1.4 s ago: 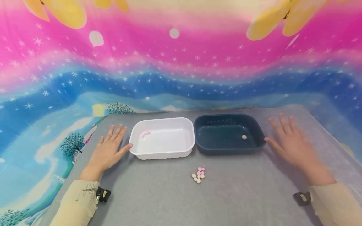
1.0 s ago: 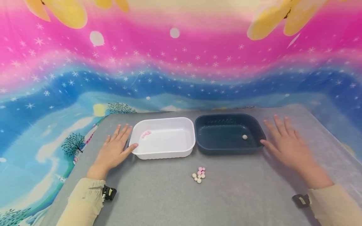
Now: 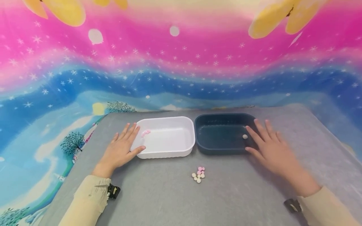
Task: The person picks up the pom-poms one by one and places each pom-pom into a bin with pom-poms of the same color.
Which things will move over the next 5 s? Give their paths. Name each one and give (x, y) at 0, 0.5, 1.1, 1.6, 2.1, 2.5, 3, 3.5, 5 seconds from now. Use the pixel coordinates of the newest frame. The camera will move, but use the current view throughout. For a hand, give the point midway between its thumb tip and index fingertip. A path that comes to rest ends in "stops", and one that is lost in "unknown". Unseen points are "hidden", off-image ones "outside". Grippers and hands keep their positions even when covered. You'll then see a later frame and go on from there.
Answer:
right hand: (249, 138) (240, 142) (230, 149) (219, 157) (209, 163) (204, 166) (201, 170) stops

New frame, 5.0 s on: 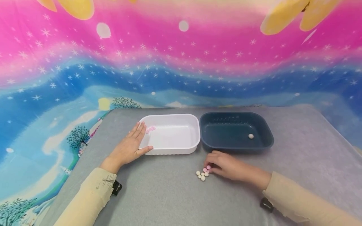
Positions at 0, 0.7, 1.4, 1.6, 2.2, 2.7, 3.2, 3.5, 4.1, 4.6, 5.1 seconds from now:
pink pom-pom: (209, 168) (208, 166) (202, 164) (200, 163) (193, 160) (193, 148) (191, 142) (189, 140) (186, 139) (179, 137) (179, 137)
right hand: (208, 171) (208, 170) (203, 169) (201, 168) (194, 164) (194, 152) (193, 146) (190, 143) (189, 141) stops

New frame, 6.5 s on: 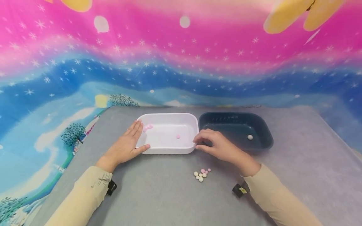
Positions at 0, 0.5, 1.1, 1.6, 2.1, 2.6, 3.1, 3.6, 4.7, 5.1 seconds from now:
right hand: (197, 147) (198, 154) (203, 164) (200, 170) (202, 171) (202, 172) (205, 175) (207, 175) (206, 171) (206, 170)

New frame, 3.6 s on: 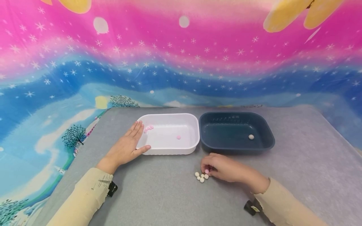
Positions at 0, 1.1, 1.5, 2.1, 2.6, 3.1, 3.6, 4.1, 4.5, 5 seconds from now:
pink pom-pom: (207, 171) (207, 167) (207, 166) (205, 165) (204, 163) (200, 160) (198, 158) (195, 153) (192, 150) (189, 147)
right hand: (208, 175) (206, 172) (207, 171) (204, 171) (202, 168) (199, 165) (197, 163) (194, 158) (191, 155) (187, 151)

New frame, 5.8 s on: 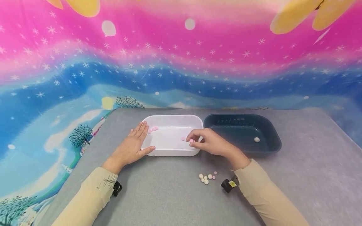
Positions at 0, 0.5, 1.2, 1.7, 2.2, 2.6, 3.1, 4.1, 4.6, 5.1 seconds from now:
pink pom-pom: (192, 141) (191, 139) (190, 134) (179, 140) (168, 146) stops
right hand: (190, 144) (188, 142) (189, 137) (189, 136) (191, 134) (193, 134) (197, 135) (206, 141) (211, 148) (215, 157)

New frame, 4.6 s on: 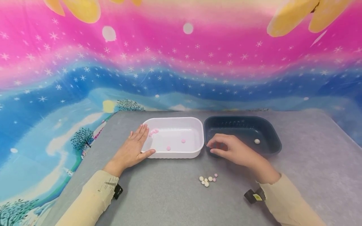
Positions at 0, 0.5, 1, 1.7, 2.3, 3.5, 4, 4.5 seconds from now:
right hand: (211, 150) (215, 159) (217, 167) (218, 173) (217, 175) (219, 180) (222, 183) (222, 184)

